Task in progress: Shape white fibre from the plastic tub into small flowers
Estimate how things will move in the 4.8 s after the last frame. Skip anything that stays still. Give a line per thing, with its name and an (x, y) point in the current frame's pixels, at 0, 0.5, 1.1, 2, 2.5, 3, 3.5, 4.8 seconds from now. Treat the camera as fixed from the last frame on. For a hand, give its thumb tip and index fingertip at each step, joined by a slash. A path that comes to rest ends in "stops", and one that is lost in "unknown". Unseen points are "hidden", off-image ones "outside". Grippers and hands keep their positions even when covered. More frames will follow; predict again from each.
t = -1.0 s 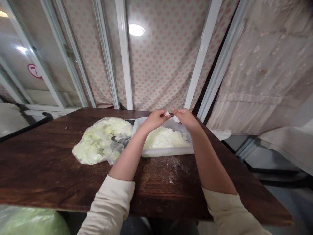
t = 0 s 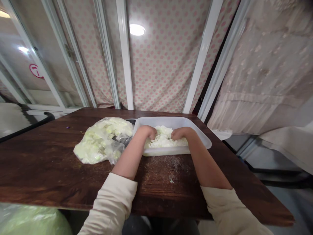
white fibre petal piece: hidden hidden (164, 116) (170, 117) (168, 117) (169, 115) (169, 116) (173, 113)
left hand: (151, 140)/(157, 138) (151, 132)/(159, 128) (164, 118)/(163, 109) (168, 118)/(168, 119) (162, 116)/(162, 119) (167, 123)/(169, 118) (167, 118)/(165, 118) (159, 116)/(163, 111)

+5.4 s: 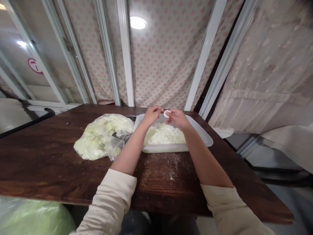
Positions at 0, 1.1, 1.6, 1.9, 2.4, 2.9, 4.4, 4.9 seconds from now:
white fibre petal piece: (167, 114) hidden (169, 115) (165, 112) (166, 113) (173, 111) (167, 120) (170, 120)
left hand: (159, 112)/(164, 112) (160, 111)/(163, 113) (160, 112)/(162, 110) (166, 113)/(166, 107) (166, 110)/(162, 107) (155, 116)/(155, 112) (156, 127)/(160, 128) (159, 119)/(157, 123)

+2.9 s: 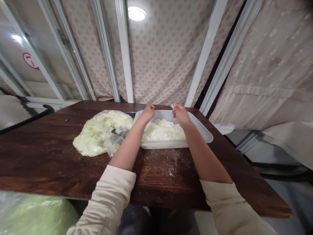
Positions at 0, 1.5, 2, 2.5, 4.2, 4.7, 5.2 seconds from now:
white fibre petal piece: (173, 106) (167, 116) (169, 116) (172, 116) (169, 113) (169, 111) hidden
left hand: (155, 112)/(154, 108) (155, 123)/(159, 124) (159, 115)/(156, 119) unknown
right hand: (172, 103)/(173, 110) (166, 114)/(168, 123) (167, 133)/(170, 132) (170, 118)/(170, 119) (168, 113)/(171, 114) (169, 111)/(171, 113) (173, 103)/(176, 101)

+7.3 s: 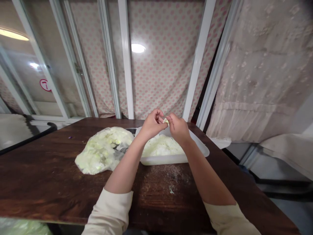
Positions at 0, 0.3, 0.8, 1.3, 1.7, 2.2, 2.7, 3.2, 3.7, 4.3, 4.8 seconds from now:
small pale yellow-white flower bud: (166, 121) (164, 121) (167, 122) (169, 120) (169, 120) (167, 117) (168, 119) (164, 127) stops
left hand: (166, 125)/(163, 117) (167, 122)/(162, 118) (169, 120)/(164, 129) (169, 117)/(170, 128) (170, 116)/(169, 123) (167, 114)/(166, 122) (169, 114)/(165, 123) (164, 121)/(162, 127) (167, 125)/(164, 130) (165, 122)/(164, 125) (164, 120)/(163, 125)
right hand: (167, 117)/(168, 122) (166, 118)/(167, 122) (169, 115)/(170, 123) (170, 115)/(168, 121) (170, 113)/(167, 120) (170, 113)/(166, 117) (169, 113)/(167, 118) (164, 120)/(163, 126) (165, 122)/(164, 128) (164, 122)/(162, 124) (164, 121)/(160, 124)

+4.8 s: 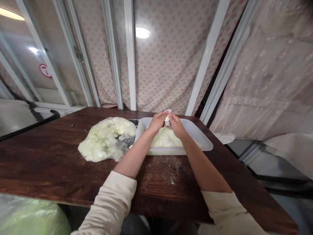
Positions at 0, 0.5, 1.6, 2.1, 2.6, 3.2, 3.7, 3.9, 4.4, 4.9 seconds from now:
left hand: (168, 111)/(167, 118) (168, 110)/(169, 117) (167, 116)/(164, 121) (167, 114)/(167, 119) (170, 115)/(167, 119) (174, 117)/(170, 122) (170, 115)/(169, 121) (168, 114)/(169, 121) (169, 116)/(167, 120) (167, 113)/(167, 121)
right hand: (168, 113)/(163, 115) (168, 113)/(166, 114) (167, 114)/(166, 120) (166, 114)/(167, 120) (168, 113)/(167, 118) (169, 114)/(169, 119) (168, 112)/(167, 119) (166, 114)/(166, 118) (171, 112)/(171, 120) (166, 115)/(167, 121)

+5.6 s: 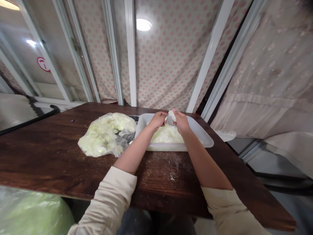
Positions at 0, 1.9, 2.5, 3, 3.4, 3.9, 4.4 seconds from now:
left hand: (168, 114)/(168, 116) (164, 108)/(167, 115) (170, 114)/(169, 118) (168, 109)/(169, 118) (170, 114)/(170, 117) stops
right hand: (173, 108)/(171, 115) (165, 115)/(167, 118) (170, 110)/(170, 116) (168, 111)/(170, 116) (170, 112)/(172, 113) (167, 110)/(170, 115) unknown

